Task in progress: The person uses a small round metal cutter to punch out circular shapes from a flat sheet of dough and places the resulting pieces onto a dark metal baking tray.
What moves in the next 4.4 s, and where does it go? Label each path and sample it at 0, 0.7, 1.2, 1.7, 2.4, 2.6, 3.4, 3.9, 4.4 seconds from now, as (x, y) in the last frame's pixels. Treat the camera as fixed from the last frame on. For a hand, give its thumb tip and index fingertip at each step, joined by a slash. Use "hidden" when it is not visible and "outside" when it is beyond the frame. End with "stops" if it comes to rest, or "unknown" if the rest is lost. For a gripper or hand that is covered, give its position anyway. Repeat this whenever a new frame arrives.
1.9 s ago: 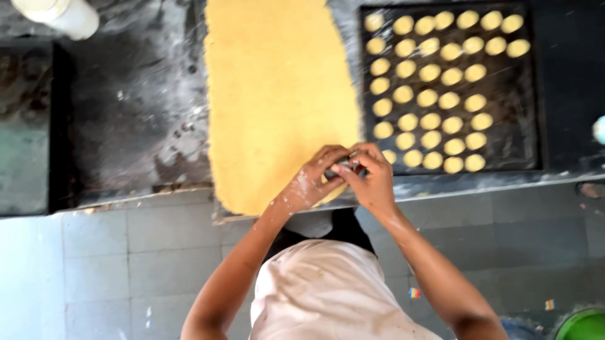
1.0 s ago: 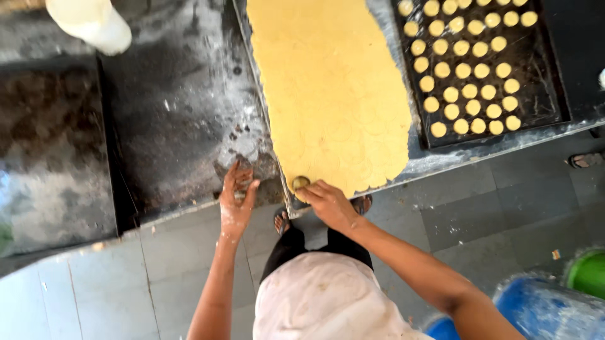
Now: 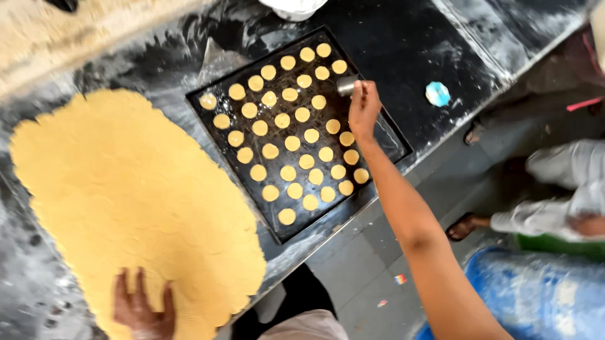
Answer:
small round metal cutter: (347, 86) (132, 317) outside (286, 130) (218, 205) (121, 321) (154, 272) (363, 105) (87, 322)
yellow dough round: (235, 192) (328, 56) stops
yellow dough round: hidden hidden hidden hidden hidden hidden (164, 275) (336, 105) (336, 105)
left hand: (168, 281)/(139, 271) outside/(87, 338) outside/(90, 333) (108, 294)/(97, 284) (119, 339)/(95, 327) outside/(98, 323) outside outside outside
right hand: (358, 85)/(355, 91) (158, 319)/(146, 320) outside (300, 125)/(296, 126) (226, 210)/(228, 209) (145, 325)/(129, 321) (153, 253)/(162, 262) (372, 101)/(363, 109) (113, 328)/(99, 328)

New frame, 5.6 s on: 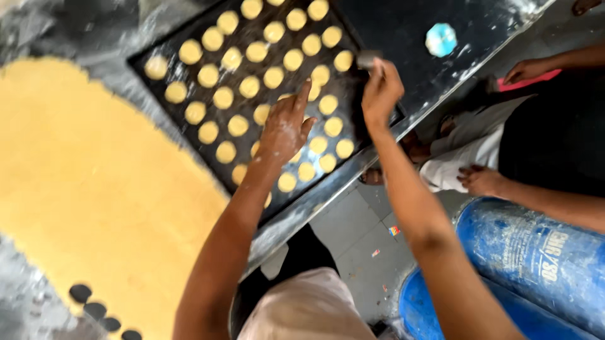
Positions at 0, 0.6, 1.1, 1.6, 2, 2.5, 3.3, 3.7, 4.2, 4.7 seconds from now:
small round metal cutter: (368, 60) (403, 99) (308, 118) (30, 260) (61, 226) (334, 77) (416, 92) (387, 85) (36, 231) (27, 203)
left hand: (316, 120)/(307, 79) (337, 73)/(335, 27) (254, 147)/(239, 126) (41, 305)/outside (9, 304)/outside (231, 200)/(219, 168) (347, 72)/(357, 9) (350, 72)/(358, 20) (104, 269)/(78, 265) (32, 333)/outside
right hand: (376, 56)/(372, 59) (414, 106)/(405, 107) (319, 118)/(314, 118) (57, 261)/(39, 264) (43, 216)/(58, 215) (344, 69)/(349, 90) (427, 95)/(415, 105) (399, 88)/(390, 102) (68, 242)/(51, 239) (22, 193)/(33, 194)

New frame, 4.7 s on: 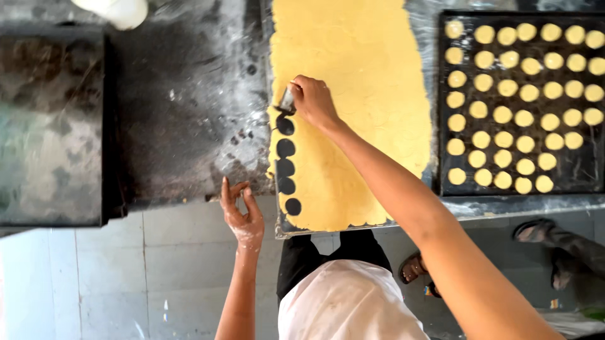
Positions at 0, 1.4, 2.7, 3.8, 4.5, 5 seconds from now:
small round metal cutter: (287, 100) outside hidden (440, 212) (352, 183) outside
left hand: (247, 191)/(224, 179) (600, 150)/outside (382, 190)/(385, 173) (394, 193)/(400, 181) (300, 213)/(276, 200) (599, 195)/outside
right hand: (294, 92)/(294, 96) outside (494, 169)/(483, 185) (455, 228)/(450, 220) (351, 168)/(353, 179) outside

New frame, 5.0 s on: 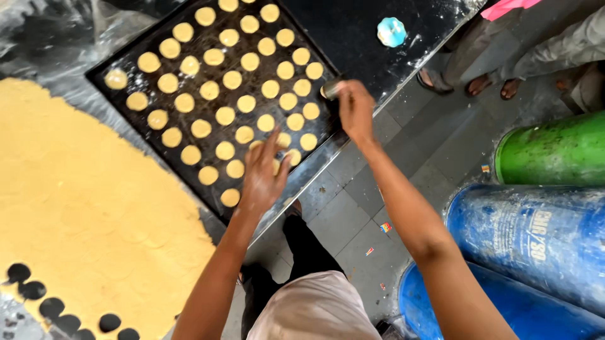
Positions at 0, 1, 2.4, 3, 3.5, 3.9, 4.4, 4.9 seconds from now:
small round metal cutter: (332, 89) outside (370, 84) (32, 322) (30, 284) (192, 175) (367, 57) (341, 54)
dark baking tray filled with dough rounds: (219, 94) (219, 94) (219, 94) (219, 94) (219, 94) (219, 94) (205, 82) (214, 86)
yellow dough round: (269, 12) (269, 12) (269, 12) (269, 12) (269, 12) (269, 12) (269, 12) outside
yellow dough round: (285, 37) (285, 37) (285, 37) (285, 37) (285, 37) (285, 37) (285, 37) (258, 21)
yellow dough round: (285, 70) (285, 70) (285, 70) (285, 70) (285, 70) (285, 70) (285, 70) (261, 55)
left hand: (289, 159)/(275, 131) outside (311, 120)/(326, 79) outside outside (129, 270)/(84, 259) (192, 196)/(170, 192) (180, 192)/(163, 182)
right hand: (342, 86)/(339, 87) (84, 337)/outside (390, 77)/(375, 88) (64, 319)/(45, 322) (13, 274)/(45, 270) (215, 144)/(220, 154) (383, 50)/(371, 62) (331, 64)/(340, 56)

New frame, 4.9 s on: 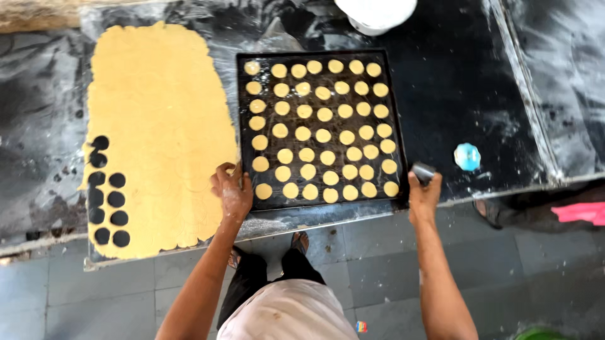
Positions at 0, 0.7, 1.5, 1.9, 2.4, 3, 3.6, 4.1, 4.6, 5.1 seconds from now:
small round metal cutter: (423, 173) (441, 179) (140, 138) outside outside outside outside outside (29, 205) outside
dark baking tray filled with dough rounds: (320, 130) (319, 121) (35, 151) outside outside outside hidden hidden hidden hidden
yellow dough round: (380, 90) (385, 86) (75, 61) outside outside outside hidden hidden hidden hidden
yellow dough round: (381, 110) (387, 107) (89, 87) outside outside outside hidden hidden hidden hidden
yellow dough round: (366, 132) (361, 131) (59, 135) outside outside outside hidden hidden hidden hidden
left hand: (245, 178)/(241, 164) (224, 166)/(217, 149) outside outside outside outside outside outside outside outside
right hand: (410, 174)/(421, 173) (425, 172)/(462, 174) (134, 150)/(147, 139) outside outside outside outside outside (30, 219)/(30, 209) outside/(4, 130)

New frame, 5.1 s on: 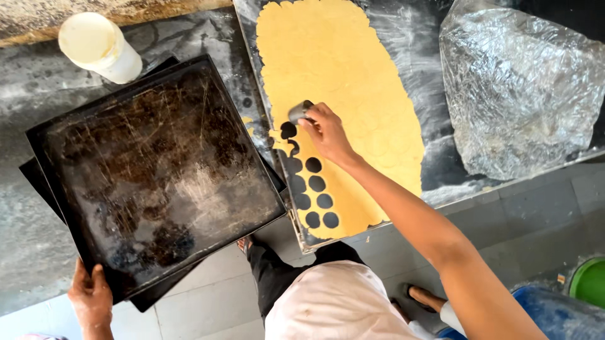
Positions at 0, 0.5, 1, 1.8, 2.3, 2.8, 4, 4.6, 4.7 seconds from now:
small round metal cutter: (301, 112) (294, 106) (266, 198) (282, 98) (278, 167) (282, 66) (280, 58) (301, 51) (289, 20)
dark brown-stained baking tray: (156, 178) (170, 176) stops
yellow dough round: hidden hidden hidden (269, 212) (276, 201) stops
left hand: (100, 269)/(85, 257) (126, 234)/(79, 235) (253, 223)/(225, 191) (271, 218)/(239, 184) (281, 201)/(249, 169) (271, 187)/(242, 156) (251, 163)/(208, 139) (254, 142)/(225, 111) (253, 140)/(221, 110)
right hand: (301, 119)/(304, 115) (302, 116)/(293, 113) (273, 199)/(278, 199) (287, 103)/(279, 101) (287, 163)/(287, 164) (292, 74)/(283, 71) (277, 41)/(284, 47) (303, 56)/(304, 57) (295, 36)/(293, 30)

